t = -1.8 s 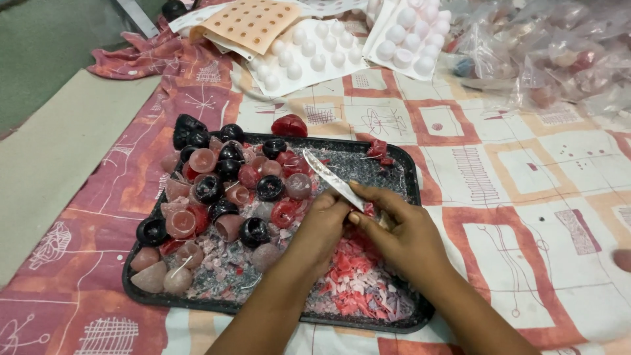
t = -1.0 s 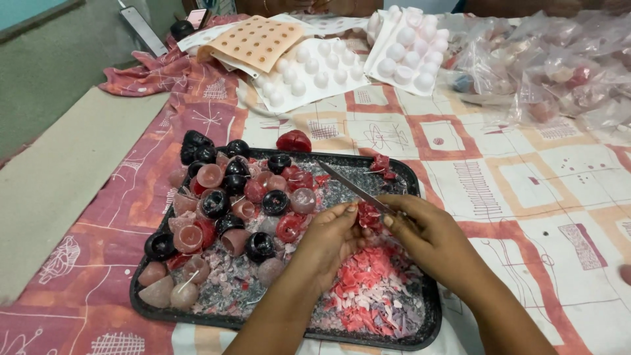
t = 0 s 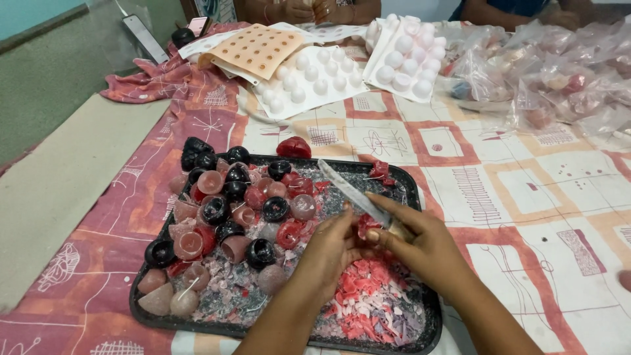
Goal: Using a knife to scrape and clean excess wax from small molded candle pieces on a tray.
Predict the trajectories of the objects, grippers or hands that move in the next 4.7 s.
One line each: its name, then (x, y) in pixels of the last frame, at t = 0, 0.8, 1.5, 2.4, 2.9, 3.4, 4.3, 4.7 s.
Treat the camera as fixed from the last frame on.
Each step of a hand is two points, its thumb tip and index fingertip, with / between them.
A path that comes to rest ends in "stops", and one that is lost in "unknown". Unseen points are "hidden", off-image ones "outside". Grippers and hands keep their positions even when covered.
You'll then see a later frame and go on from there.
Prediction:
steel knife with pale handle: (367, 204) (339, 226) (328, 220) (337, 220) (332, 218) (329, 219) (337, 222) (346, 229)
small red wax candle piece: (367, 227) (336, 246) (336, 243) (343, 244) stops
left hand: (351, 209)/(369, 226) (288, 198)/(337, 214) (305, 197)/(325, 224) (317, 195)/(338, 223) (320, 201)/(334, 227) (313, 197)/(331, 225) (317, 199)/(339, 219) (312, 191)/(327, 209)
right hand: (373, 239)/(371, 196) (346, 253)/(346, 236) (343, 254)/(348, 226) (352, 261)/(349, 234) (348, 260)/(347, 250) (344, 253)/(356, 256) (347, 256)/(351, 236) (352, 256)/(360, 260)

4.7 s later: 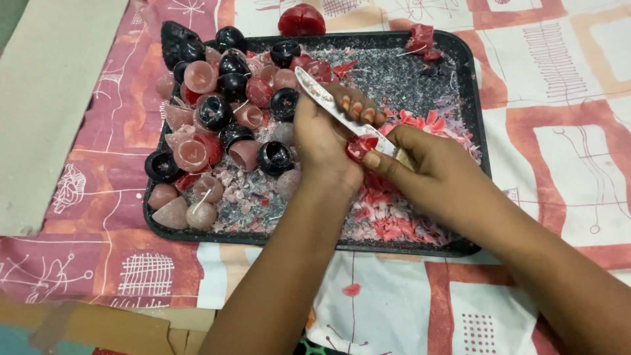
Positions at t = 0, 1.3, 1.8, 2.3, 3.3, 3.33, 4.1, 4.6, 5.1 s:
steel knife with pale handle: (361, 128) (360, 136) (353, 142) (352, 144) (397, 79) (397, 79) (398, 85) (413, 80) (407, 90)
small red wax candle piece: (361, 148) (363, 153) (361, 155) (361, 155) (410, 104) (410, 104) (401, 103) (398, 106) (399, 119)
left hand: (316, 84)/(337, 105) (308, 95)/(333, 119) (305, 96)/(328, 123) (307, 96)/(327, 130) (395, 80)/(431, 68) (395, 80)/(431, 67) (380, 77)/(427, 64) (378, 80)/(399, 72) (386, 93)/(411, 62)
right hand: (368, 160)/(380, 164) (370, 165)/(397, 173) (366, 165)/(392, 177) (360, 166)/(394, 190) (413, 109)/(410, 144) (414, 108)/(409, 144) (431, 89)/(420, 149) (428, 92)/(407, 107) (393, 133)/(396, 142)

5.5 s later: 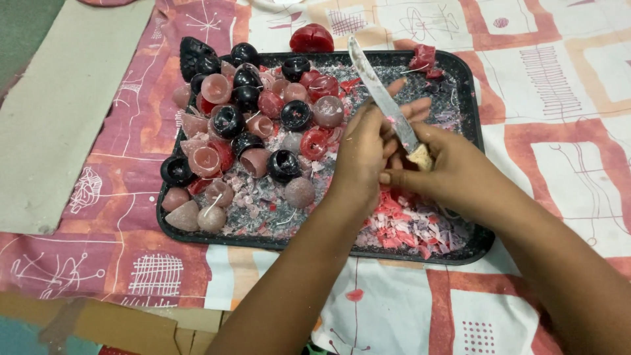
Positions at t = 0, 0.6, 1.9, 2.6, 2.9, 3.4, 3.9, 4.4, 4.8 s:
steel knife with pale handle: (397, 118) (402, 111) (426, 90) (440, 91) (427, 93) (396, 118) (381, 125) (365, 139) (361, 140)
small red wax candle piece: (391, 126) (396, 122) (417, 108) (428, 109) (419, 113) (389, 137) (379, 147) (368, 150) (367, 153)
left hand: (375, 101)/(398, 82) (367, 94)/(393, 87) (407, 101)/(421, 116) (414, 114)/(431, 94) (402, 93)/(433, 71) (342, 84)/(416, 99) (337, 88)/(373, 127) (320, 102)/(360, 135) (320, 106)/(362, 134)
right hand: (385, 180)/(390, 159) (401, 162)/(400, 147) (424, 113)/(420, 138) (421, 115)/(417, 131) (422, 114)/(430, 152) (386, 150)/(413, 173) (379, 159)/(398, 180) (372, 165)/(387, 179) (372, 166)/(382, 178)

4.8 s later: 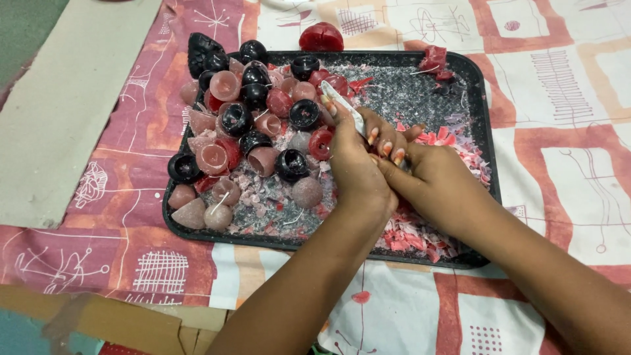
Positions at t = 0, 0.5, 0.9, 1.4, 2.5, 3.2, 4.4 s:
steel knife with pale handle: (369, 140) (401, 126) (416, 94) (432, 101) (443, 84) (407, 114) (385, 123)
small red wax candle piece: (375, 153) (395, 143) (408, 115) (421, 114) (432, 111) (401, 133) (389, 141)
left hand: (329, 105)/(370, 134) (351, 90)/(408, 109) (430, 105)/(433, 85) (411, 100)/(426, 77) (421, 108)/(427, 103) (366, 87)/(416, 92) (322, 73)/(374, 108)
right hand: (380, 166)/(389, 179) (395, 161)/(414, 174) (427, 139)/(422, 127) (423, 130)/(416, 137) (445, 106)/(437, 122) (404, 141)/(394, 141) (394, 154)/(421, 168)

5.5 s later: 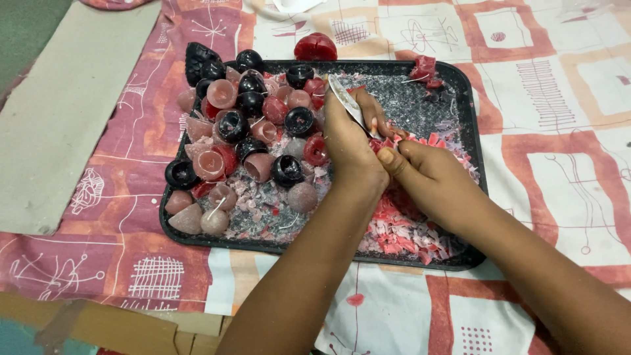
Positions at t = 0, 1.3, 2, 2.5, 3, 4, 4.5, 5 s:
left hand: (323, 84)/(362, 121) (337, 91)/(365, 111) (334, 94)/(361, 120) (337, 96)/(363, 121) (338, 94)/(363, 119) (332, 85)/(371, 105) (302, 89)/(352, 107) (311, 92)/(349, 117)
right hand: (383, 154)/(403, 182) (385, 156)/(398, 170) (382, 157)/(399, 177) (382, 156)/(399, 187) (385, 151)/(392, 186) (385, 148)/(394, 188) (385, 158)/(403, 189) (392, 166)/(401, 176)

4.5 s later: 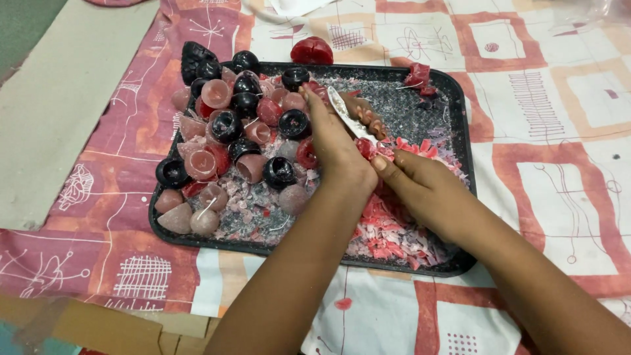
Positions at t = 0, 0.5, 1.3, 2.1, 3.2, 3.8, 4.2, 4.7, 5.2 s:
steel knife with pale handle: (372, 141) (362, 142) (355, 142) (365, 139) (397, 137) (422, 140) (423, 144) (419, 141) (412, 139)
small red wax candle piece: (366, 149) (365, 153) (362, 152) (363, 150) (376, 165) (415, 197) hidden hidden hidden
left hand: (298, 91)/(347, 111) (306, 94)/(344, 121) (312, 97)/(334, 122) (311, 89)/(341, 109) (343, 81)/(355, 89) (341, 116)/(349, 122) (340, 127)/(320, 114) (313, 140)/(288, 111) (305, 126)/(286, 123)
right hand: (378, 162)/(395, 193) (384, 170)/(394, 180) (378, 177)/(387, 184) (375, 165)/(392, 183) (386, 163)/(415, 179) (409, 165)/(434, 185) (410, 164)/(440, 185) (407, 163)/(436, 183) (405, 163)/(432, 180)

